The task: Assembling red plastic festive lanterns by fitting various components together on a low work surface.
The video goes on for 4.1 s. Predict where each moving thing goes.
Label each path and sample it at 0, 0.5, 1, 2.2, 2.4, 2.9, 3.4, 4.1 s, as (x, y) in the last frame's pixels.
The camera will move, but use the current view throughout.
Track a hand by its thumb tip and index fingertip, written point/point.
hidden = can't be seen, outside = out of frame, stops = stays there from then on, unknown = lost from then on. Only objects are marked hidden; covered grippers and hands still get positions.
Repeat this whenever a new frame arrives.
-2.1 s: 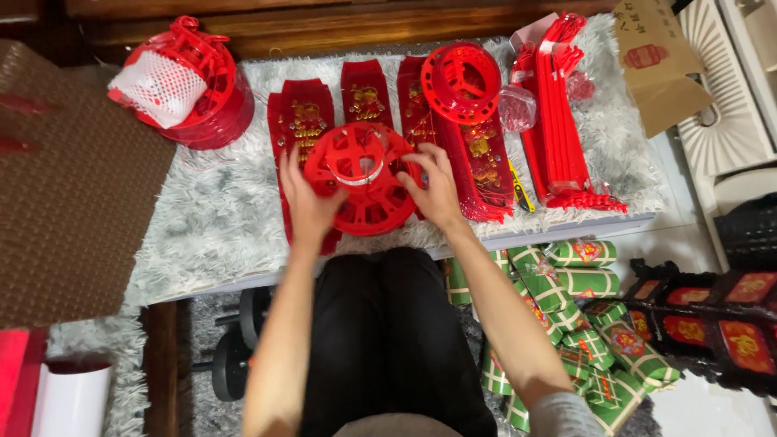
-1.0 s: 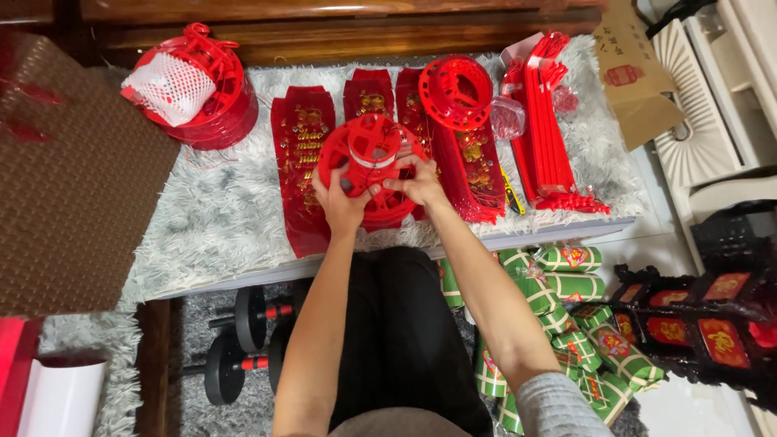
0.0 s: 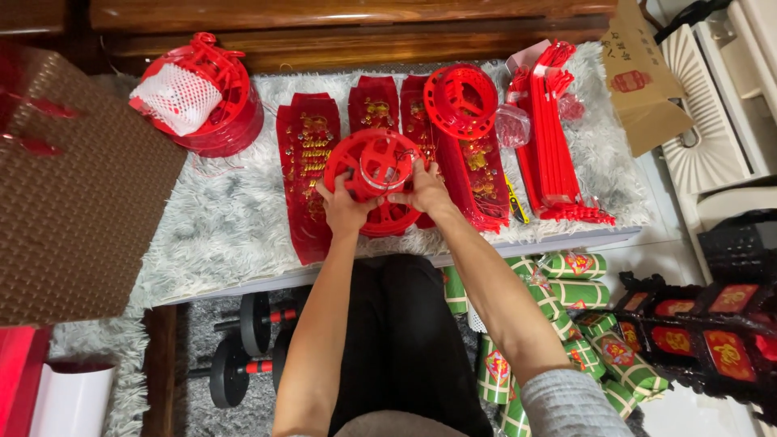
small red lattice piece with wire: hidden hidden hidden hidden (429, 167) (418, 166) (400, 176) (377, 189)
left hand: (382, 201)/(350, 175) (384, 202)/(356, 181) (388, 200)/(355, 181) (362, 190)/(350, 179) (345, 172)/(348, 168) (349, 159)/(348, 136) (344, 132)/(328, 101) (321, 173)/(318, 156)
right hand: (388, 202)/(412, 170) (387, 201)/(406, 174) (389, 204)/(406, 173) (402, 188)/(419, 166) (420, 178)/(426, 142) (424, 175)/(427, 177) (432, 148)/(424, 144) (411, 189)/(430, 179)

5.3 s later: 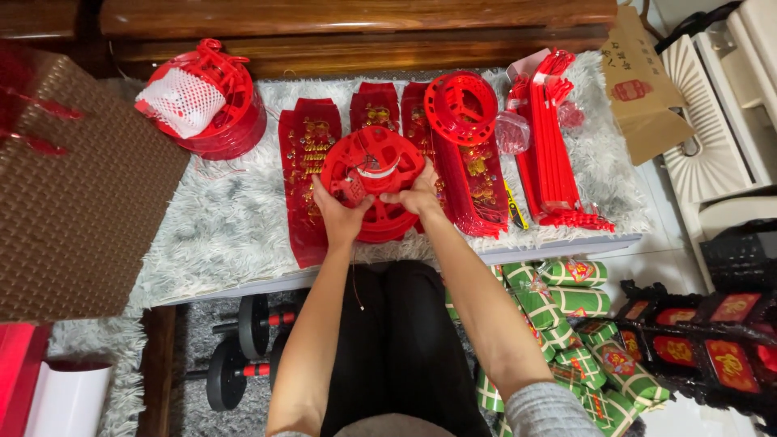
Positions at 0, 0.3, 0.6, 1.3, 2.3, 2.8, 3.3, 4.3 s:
red lantern frame with central column: (374, 171) (374, 171) (375, 174) (373, 172) (386, 102) (388, 94) (389, 118) (387, 130)
small red lattice piece with wire: (352, 191) (354, 191) (353, 191) (351, 193) (372, 209) hidden hidden hidden
left hand: (374, 200)/(314, 175) (377, 202)/(319, 174) (376, 202)/(327, 176) (378, 205)/(325, 179) (309, 113)/(302, 86) (322, 106)/(293, 68) (361, 134)/(303, 94) (348, 157)/(316, 123)
right hand: (381, 199)/(426, 156) (380, 201)/(427, 158) (380, 201)/(428, 157) (379, 203)/(425, 161) (456, 103)/(461, 87) (468, 91)/(478, 62) (419, 129)/(479, 82) (386, 208)/(427, 147)

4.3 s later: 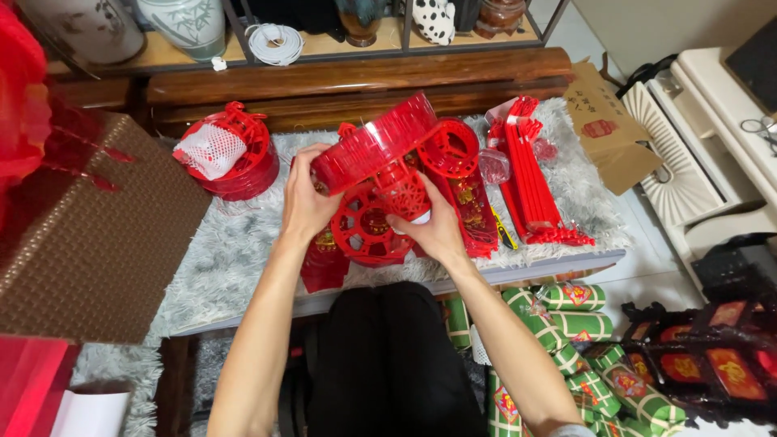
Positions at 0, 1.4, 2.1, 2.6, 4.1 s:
red lantern frame with central column: (382, 155) (423, 145) (438, 143) (371, 175) (365, 184)
left hand: (352, 181)/(326, 154) (376, 178)/(377, 172) (376, 228)/(360, 199) (398, 219)/(366, 180) (390, 204)/(354, 182)
right hand: (385, 222)/(416, 172) (415, 203)/(417, 177) (421, 190)/(442, 164) (440, 194)/(446, 172) (400, 175)/(391, 165)

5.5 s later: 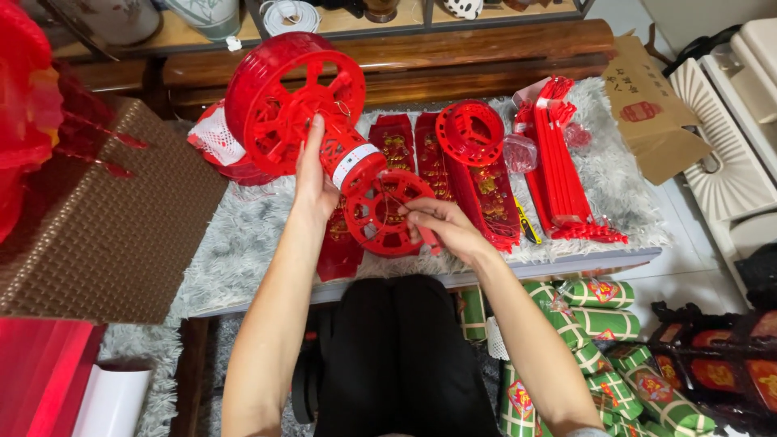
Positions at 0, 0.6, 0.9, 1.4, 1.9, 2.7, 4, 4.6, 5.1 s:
red lantern frame with central column: (310, 115) (300, 100) (303, 97) (317, 118) (322, 132) (314, 109) (298, 117) (284, 121) (297, 125)
small red lattice piece with wire: (427, 235) (394, 183) (395, 191) (420, 193) (412, 198) (400, 205) (431, 194) (440, 197) (444, 201)
left hand: (321, 108)/(310, 127) (318, 111)/(313, 107) (320, 113)/(318, 110) (319, 117)/(354, 128) (313, 115)/(352, 133) (310, 96)/(349, 115) (304, 109)/(336, 121) (307, 124)/(305, 126) (314, 118)/(319, 122)
right hand: (412, 215)/(403, 207) (385, 184)/(388, 166) (397, 178)/(399, 170) (392, 175)/(401, 169) (379, 202)/(382, 168) (383, 217)/(400, 173) (423, 203)/(466, 155) (427, 207)/(449, 181) (428, 209)/(460, 175)

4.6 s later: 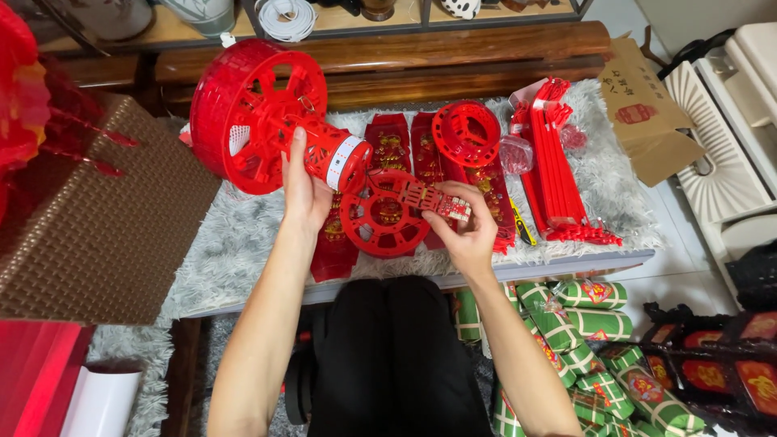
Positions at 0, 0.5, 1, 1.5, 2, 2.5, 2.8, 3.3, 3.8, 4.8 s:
red lantern frame with central column: (277, 124) (290, 127) (282, 118) (288, 102) (350, 73) (371, 65) (366, 64) (351, 67) (347, 74) (363, 116)
small red lattice piece with wire: (435, 202) (438, 205) (446, 216) (422, 210) (396, 217) (398, 222) (399, 230) (422, 230) (412, 228) (414, 256)
left hand: (300, 127)/(298, 129) (307, 121)/(313, 124) (303, 121)/(295, 127) (324, 111)/(298, 121) (411, 124)/(353, 79) (418, 103)/(393, 89) (414, 101)/(385, 79) (401, 100)/(367, 73) (394, 112)/(363, 89) (396, 154)/(355, 120)
right hand: (421, 212)/(443, 186) (422, 213)/(454, 179) (437, 225)/(457, 195) (412, 223)/(426, 194) (385, 241)/(375, 198) (382, 193)/(373, 195) (379, 205)/(375, 208) (402, 209)/(394, 192) (405, 203)/(390, 189) (404, 228)/(398, 205)

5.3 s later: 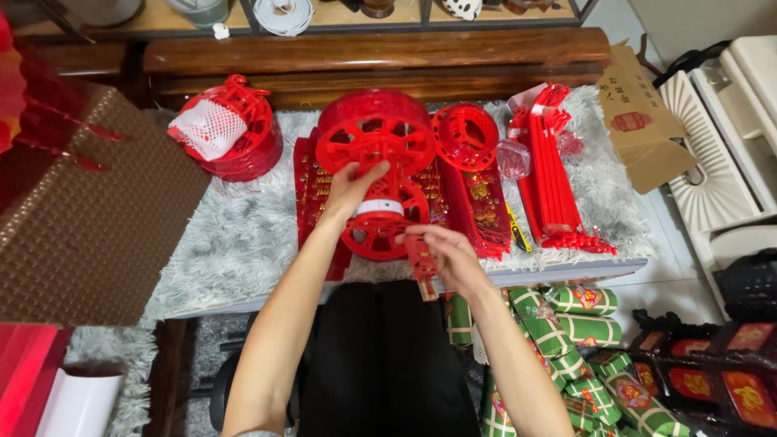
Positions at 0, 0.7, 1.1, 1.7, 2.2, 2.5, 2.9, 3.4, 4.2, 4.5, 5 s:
red lantern frame with central column: (375, 152) (375, 192) stops
small red lattice piece with wire: (421, 263) (403, 198) (403, 166) (397, 171) (384, 178) (393, 186) (400, 178) (398, 173) (387, 177) stops
left hand: (394, 164)/(365, 163) (353, 164)/(377, 201) (363, 229)/(332, 217) (350, 228)/(357, 217) (344, 199)/(340, 191) (347, 196)/(352, 182) (360, 209)/(363, 195) (369, 214)/(374, 207) (368, 214)/(378, 211) stops
right hand: (421, 233)/(404, 220) (412, 210)/(419, 174) (413, 182)/(417, 156) (408, 185)/(417, 154) (398, 179)/(407, 152) (406, 182)/(413, 150) (414, 172)/(415, 146) (413, 166)/(413, 145) (404, 173)/(414, 149) stops

